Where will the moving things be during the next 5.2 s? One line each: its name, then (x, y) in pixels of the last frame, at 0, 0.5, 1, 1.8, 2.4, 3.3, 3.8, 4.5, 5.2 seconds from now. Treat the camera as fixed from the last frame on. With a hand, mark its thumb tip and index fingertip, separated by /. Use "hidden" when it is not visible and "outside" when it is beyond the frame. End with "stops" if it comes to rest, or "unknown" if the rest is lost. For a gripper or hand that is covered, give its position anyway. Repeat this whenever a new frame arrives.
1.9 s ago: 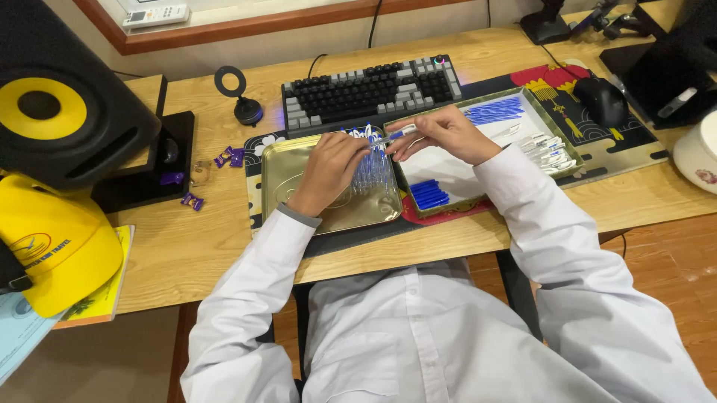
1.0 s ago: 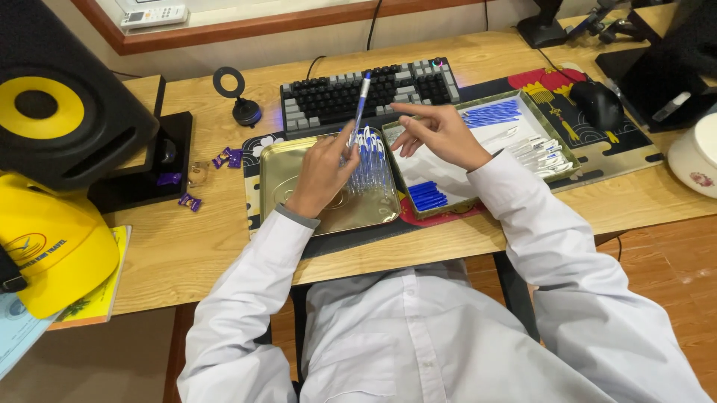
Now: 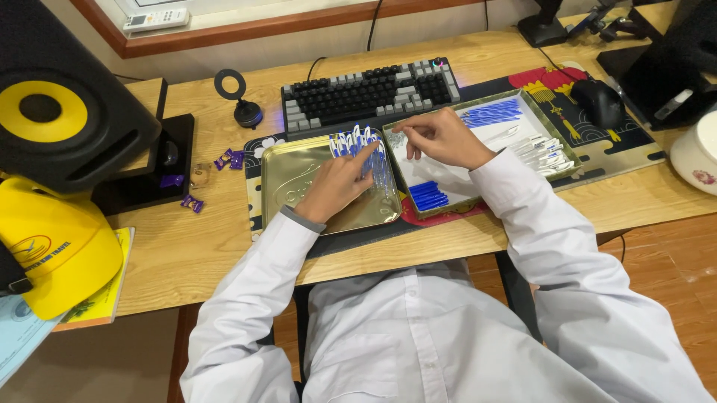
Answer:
clear pen barrel with white clip: hidden hidden hidden hidden (442, 120) (378, 120) (382, 123) stops
left hand: (366, 173)/(377, 144) (368, 160)/(374, 154) (368, 166)/(373, 154) (371, 167)/(374, 149) (361, 157)/(374, 138) (361, 137)/(363, 129) stops
right hand: (406, 132)/(392, 130) (411, 142)/(403, 146) (459, 135)/(455, 127) (486, 148)/(482, 139) (454, 128)/(448, 119) (430, 129)/(424, 119) (420, 137)/(419, 130) (421, 138)/(420, 133) (420, 124)/(419, 120)

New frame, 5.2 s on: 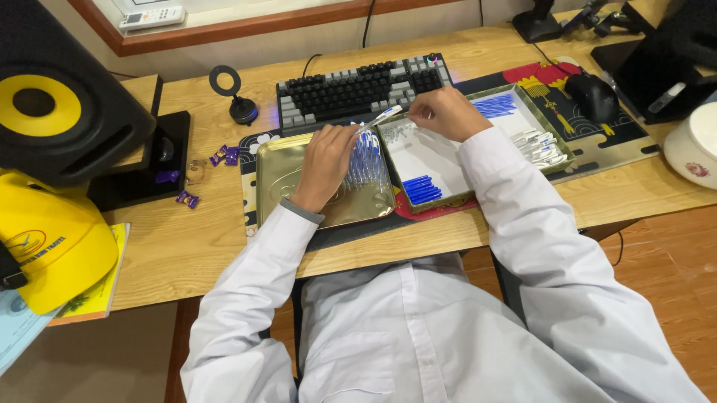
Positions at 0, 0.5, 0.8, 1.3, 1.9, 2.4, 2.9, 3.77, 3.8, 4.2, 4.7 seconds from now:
thin blue ink refill: hidden hidden hidden hidden hidden hidden hidden (488, 110) (489, 110) (443, 94) (437, 92)
right hand: (414, 121)/(413, 117) (406, 97)/(399, 96) (400, 105)/(395, 103) (406, 94)/(397, 90) (402, 105)/(393, 99) (403, 110)/(389, 99) (486, 119)/(485, 114) (483, 127)/(483, 122) (483, 126)/(483, 121) (450, 93)/(450, 93) (438, 93)/(437, 91)

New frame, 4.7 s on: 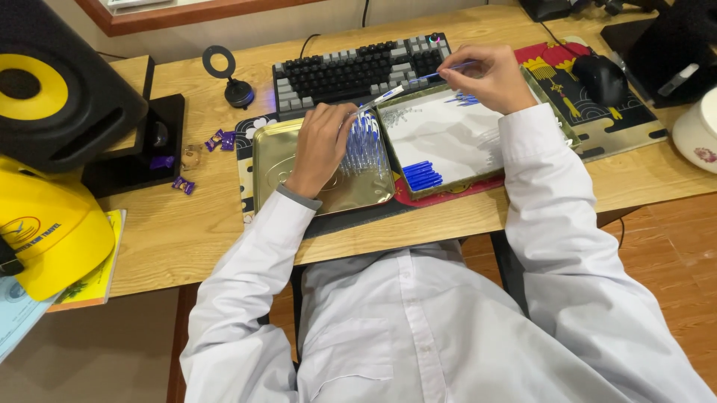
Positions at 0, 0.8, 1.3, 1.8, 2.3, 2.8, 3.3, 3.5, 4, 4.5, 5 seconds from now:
thin blue ink refill: (439, 73) (425, 86) hidden hidden hidden hidden hidden hidden hidden hidden hidden
short blue pen plunger: hidden hidden hidden hidden hidden (410, 164) (424, 94) (433, 77) (422, 85) stops
right hand: (441, 73)/(439, 71) (434, 81)/(432, 80) (439, 58)/(423, 31) (414, 162)/(406, 157) (413, 172)/(407, 165) (413, 167)/(409, 165) (420, 101)/(415, 91) (425, 84)/(422, 74) (418, 92)/(412, 82) (417, 94)/(410, 85) (423, 88)/(415, 80)

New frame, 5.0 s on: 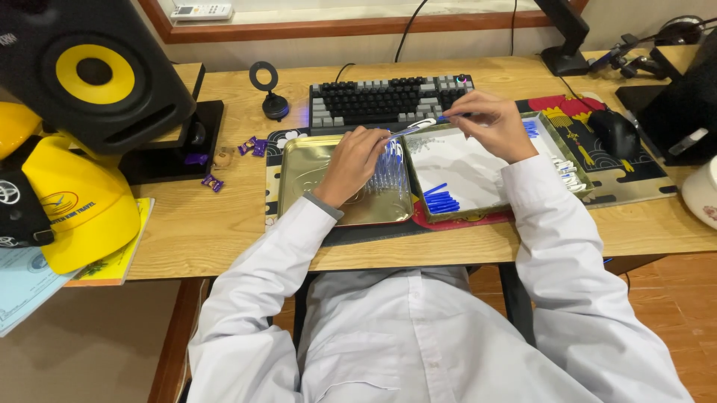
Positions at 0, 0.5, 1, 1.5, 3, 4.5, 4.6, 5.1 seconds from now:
clear pen barrel with white clip: (409, 130) (409, 135) (412, 141) (417, 140) (415, 141) (414, 133) (411, 136) (413, 145)
short blue pen plunger: (450, 118) (451, 125) (453, 119) (458, 118) (448, 129) (442, 121) (433, 127) (436, 136)
left hand: (384, 143)/(391, 138) (386, 142)/(393, 140) (396, 157)/(403, 151) (398, 158)/(403, 151) (397, 153)/(405, 147) (395, 148)/(394, 141) (394, 149)/(394, 141) (398, 155)/(405, 148)
right hand: (451, 120)/(445, 112) (444, 129)/(436, 122) (448, 121)/(430, 117) (444, 115)/(439, 164) (460, 120)/(417, 130) (450, 111)/(440, 121) (439, 121)/(429, 125) (441, 132)/(419, 135)

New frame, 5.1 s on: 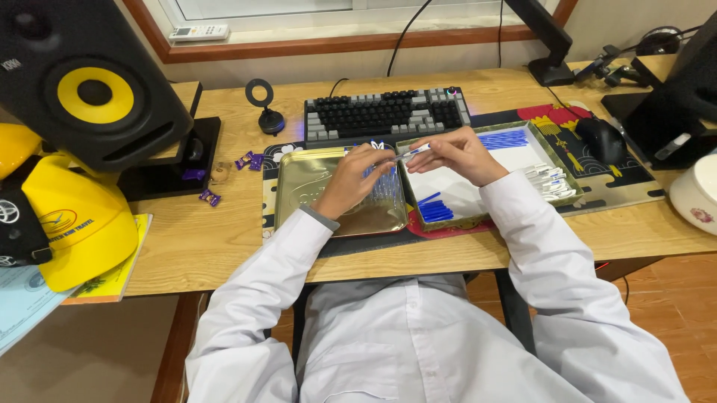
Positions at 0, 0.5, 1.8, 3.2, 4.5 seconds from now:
clear pen barrel with white clip: (404, 156) (408, 154) (413, 150) (364, 164) hidden
short blue pen plunger: (426, 147) (432, 145) (437, 137) hidden hidden
left hand: (390, 165)/(397, 158) (392, 165)/(401, 158) (394, 166)/(405, 160) (366, 163)/(367, 149) (356, 145)/(364, 132)
right hand: (431, 143)/(410, 146) (410, 160)/(400, 148) (410, 154)/(403, 153) (485, 151)/(479, 145) (485, 136)/(481, 128)

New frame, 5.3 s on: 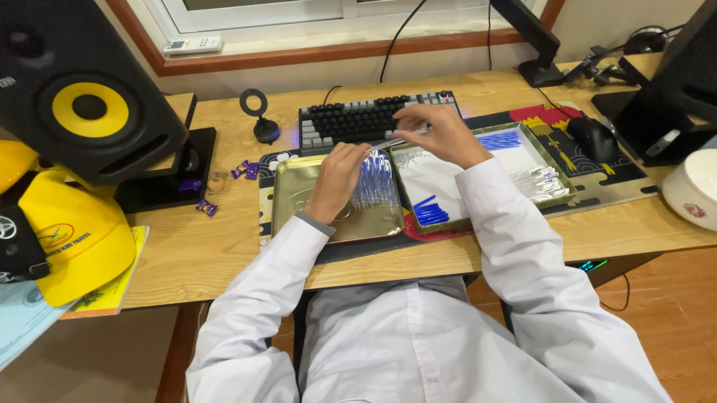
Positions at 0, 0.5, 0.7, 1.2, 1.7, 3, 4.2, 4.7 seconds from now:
clear pen barrel with white clip: (394, 140) (387, 140) (385, 140) (386, 132) (382, 128) (390, 128) (397, 136) (397, 138)
left hand: (366, 154)/(372, 149) (356, 147)/(360, 141) (354, 147)/(359, 140) (354, 146)/(356, 141) (353, 146)/(356, 139) (361, 150)/(367, 150) (373, 162)/(376, 157) (372, 162)/(376, 155)
right hand: (397, 136)/(394, 118) (409, 159)/(407, 151) (409, 157)/(406, 153) (403, 170)/(399, 160) (405, 153)/(404, 147) (422, 102)/(419, 100) (482, 152)/(477, 144) (482, 149)/(477, 143)

